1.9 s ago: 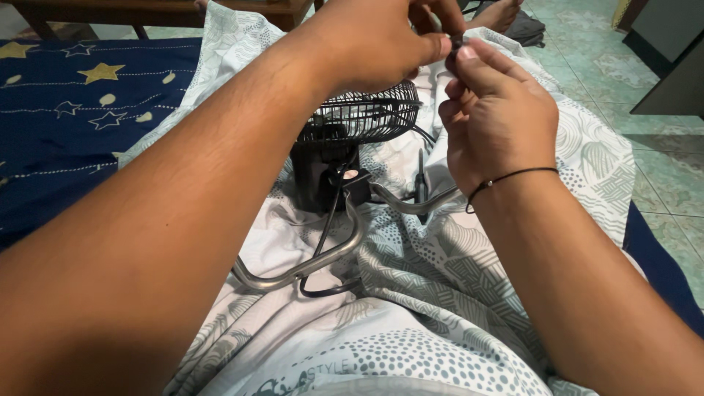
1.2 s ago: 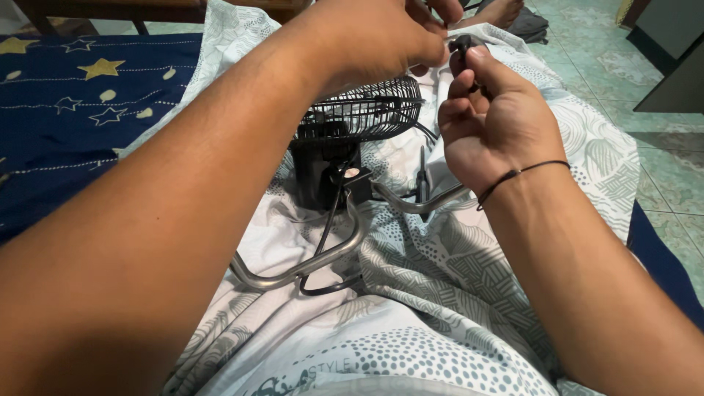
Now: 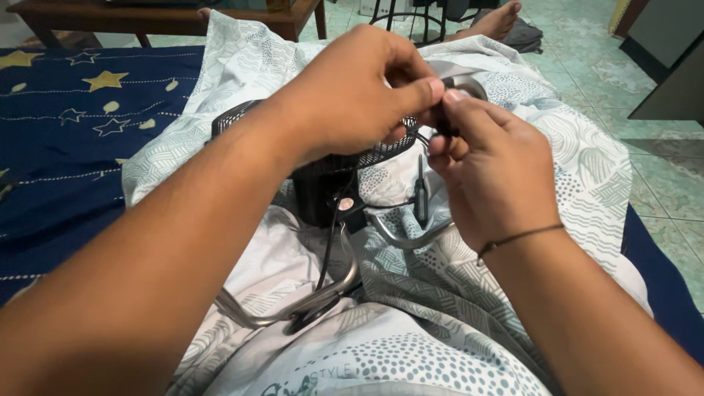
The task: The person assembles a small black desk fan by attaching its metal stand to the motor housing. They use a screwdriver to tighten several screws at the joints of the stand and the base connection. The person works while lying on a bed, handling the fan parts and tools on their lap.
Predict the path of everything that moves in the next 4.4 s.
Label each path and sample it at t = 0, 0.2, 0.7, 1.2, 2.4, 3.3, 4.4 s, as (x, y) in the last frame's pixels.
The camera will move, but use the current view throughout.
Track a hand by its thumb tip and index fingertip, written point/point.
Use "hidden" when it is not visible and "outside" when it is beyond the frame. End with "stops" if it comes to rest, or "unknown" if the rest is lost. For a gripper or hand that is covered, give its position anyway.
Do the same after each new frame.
small black desk fan with metal stand: (333, 192) (337, 202) (348, 207) (334, 185) (347, 213) (361, 215) (357, 215)
black-handled screwdriver: (420, 194) (420, 194) (420, 194) (420, 194) (625, 194) (652, 220) (627, 224)
small black rubber foot: (447, 88) (471, 113) (498, 136) hidden (484, 143) (499, 147) (496, 146)
left hand: (445, 88)/(439, 98) (464, 116)/(457, 128) (488, 144)/(480, 145) (418, 68)/(390, 83) (486, 136)/(485, 130) (492, 144)/(495, 138) (492, 148)/(494, 142)
right hand: (455, 98)/(440, 102) (481, 126)/(462, 129) (503, 149)/(486, 151) (552, 135)/(533, 138) (646, 207)/(618, 205) (594, 221)/(609, 220) (572, 233)/(590, 262)

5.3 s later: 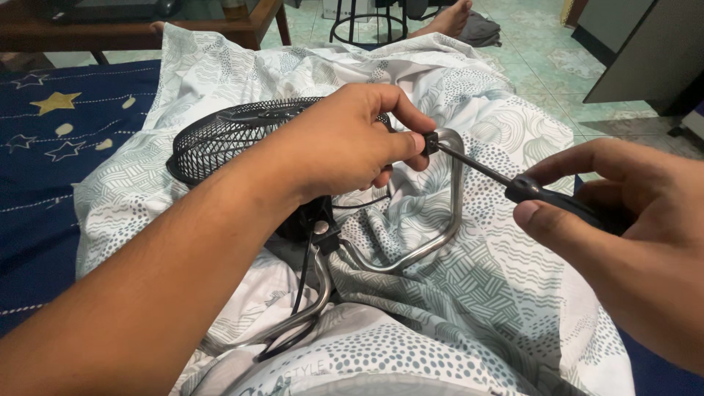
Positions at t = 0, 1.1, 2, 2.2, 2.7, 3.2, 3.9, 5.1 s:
black-handled screwdriver: (533, 192) (529, 192) (491, 188) (522, 192) (502, 202) (512, 207) (503, 204) (525, 196)
left hand: (416, 142)/(425, 133) (419, 136)/(422, 133) (425, 126)/(424, 161) (426, 127)/(423, 164) (433, 127)/(427, 167) (431, 130)/(428, 170) stops
right hand: (530, 215)/(541, 192) (522, 216)/(531, 181) (500, 222)/(508, 239) (517, 153)/(482, 177) (489, 197)/(453, 222) (506, 231)/(507, 252) (515, 222)/(509, 241) (518, 221)/(524, 189)

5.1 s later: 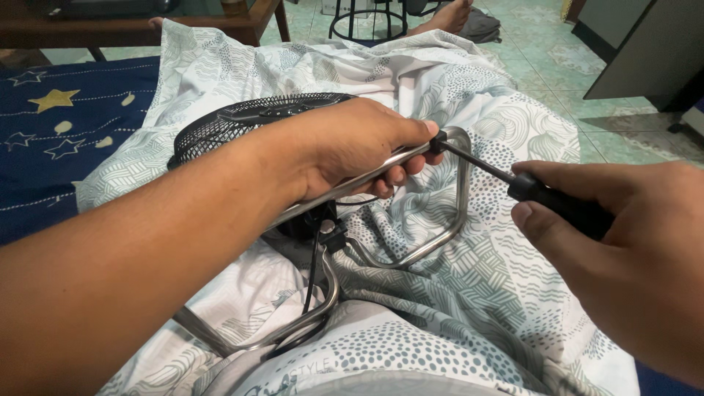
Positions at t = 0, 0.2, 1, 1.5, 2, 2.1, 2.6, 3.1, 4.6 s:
black-handled screwdriver: (533, 190) (533, 192) (526, 195) (538, 184) (526, 191) (526, 190) (524, 183) (518, 179) (495, 202)
right hand: (526, 216)/(532, 183) (529, 221)/(535, 183) (520, 216)/(532, 188) (531, 205)/(540, 163) (527, 218)/(536, 177) (523, 221)/(524, 172) (523, 210)/(533, 193) (515, 204)/(517, 168) (520, 193)/(465, 200)

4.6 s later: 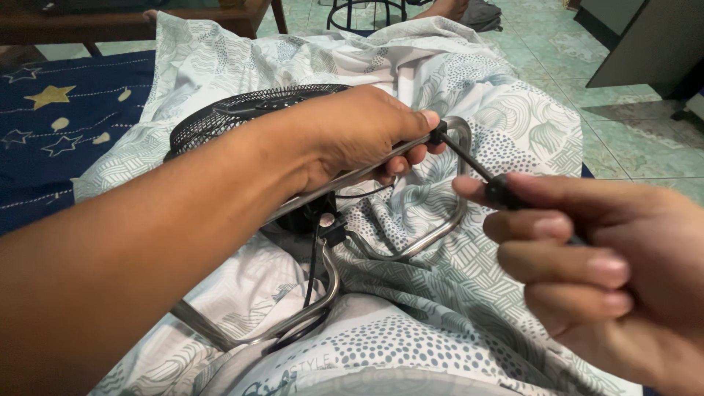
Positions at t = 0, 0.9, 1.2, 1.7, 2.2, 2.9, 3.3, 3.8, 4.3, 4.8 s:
small black desk fan with metal stand: (313, 211) (288, 181) (288, 181) (288, 181) (288, 181) (289, 179) (283, 178) (288, 176) stops
black-handled screwdriver: (502, 191) (562, 178) (549, 183) (502, 208) (490, 187) (474, 181) (505, 209) (510, 211) (482, 225) (473, 236)
small black rubber foot: (438, 132) (391, 59) stops
small black rubber foot: hidden (512, 210) (499, 216) (471, 215) (435, 199) (425, 188) (422, 184) (423, 186) (422, 190) (422, 195)
left hand: (439, 119)/(437, 154) (492, 183)/(479, 151) (498, 238)/(501, 197) (464, 222)/(471, 191) (430, 214)/(425, 170) (426, 199)/(426, 179) (424, 199)/(417, 184) (427, 201)/(419, 185) (427, 203)/(422, 188) (424, 207)/(418, 192)
right hand: (528, 182)/(471, 190) (571, 171)/(513, 165) (550, 190)/(505, 175) (497, 209)/(487, 220) (449, 191)/(454, 192) (444, 188)/(442, 192) (509, 233)/(517, 205) (511, 233)/(516, 201) (502, 236)/(512, 248) (494, 244)/(504, 270)

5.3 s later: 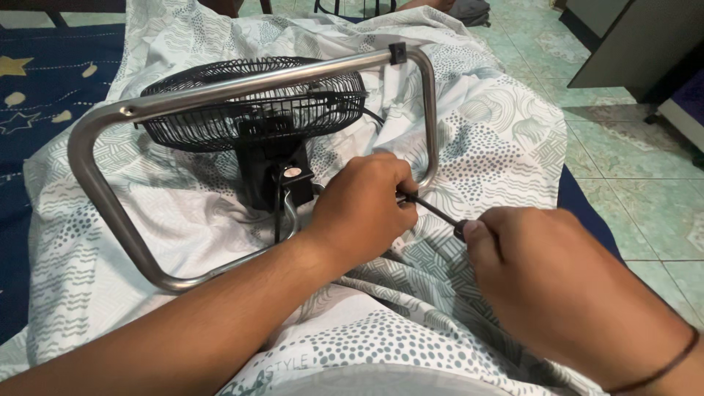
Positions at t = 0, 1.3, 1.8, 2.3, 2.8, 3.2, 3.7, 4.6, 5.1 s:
black-handled screwdriver: (463, 230) (485, 241) (490, 243) (478, 241) (470, 239) (477, 242) (471, 231) (454, 251) (522, 224)
small black rubber foot: (409, 196) (418, 212) (415, 199) (408, 192) (409, 198) (410, 197) (408, 192) (402, 195) (376, 158)
left hand: (412, 206)/(408, 194) (419, 201)/(412, 207) (418, 186)/(418, 195) (411, 180)/(411, 185) (411, 182)/(410, 190) (411, 182)/(414, 191) (409, 179)/(412, 188) (406, 183)/(409, 185) (132, 33)/(137, 27)
right hand: (467, 232)/(485, 257) (494, 263)/(502, 258) (484, 218)/(474, 246) (480, 226)/(466, 248) (480, 234)/(484, 260) (479, 258)/(479, 265) (496, 241)/(491, 258) (453, 229)/(430, 229) (531, 206)/(505, 214)

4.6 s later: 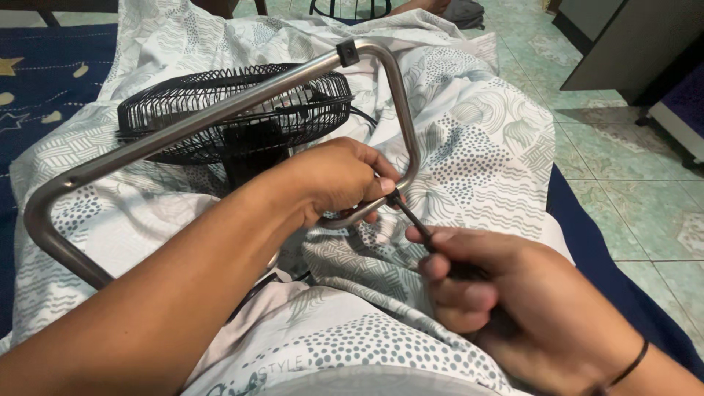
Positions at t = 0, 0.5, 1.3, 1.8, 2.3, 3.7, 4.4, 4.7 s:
small black desk fan with metal stand: (260, 161) (262, 159) (253, 158) (240, 161) (232, 163) (283, 166) (283, 142) (281, 132)
black-handled screwdriver: (440, 253) (510, 225) (461, 118) (410, 90) (377, 72) (441, 216) (411, 214) (406, 217)
small black rubber foot: (392, 197) (411, 123) stops
small black rubber foot: hidden hidden hidden hidden hidden (382, 180) (346, 184) (333, 200)
left hand: (394, 185)/(398, 187) (103, 42)/(110, 36) (43, 108)/(75, 149) (13, 127)/(50, 168) (14, 130)/(55, 172) (350, 142)/(382, 154) (321, 149)/(369, 173) (313, 174)/(354, 189)
right hand: (438, 232)/(416, 232) (517, 206)/(493, 214) (454, 93)/(441, 105) (351, 95)/(358, 104) (370, 81)/(368, 80) (416, 191)/(399, 198) (376, 188)/(355, 207) (358, 194)/(348, 208)

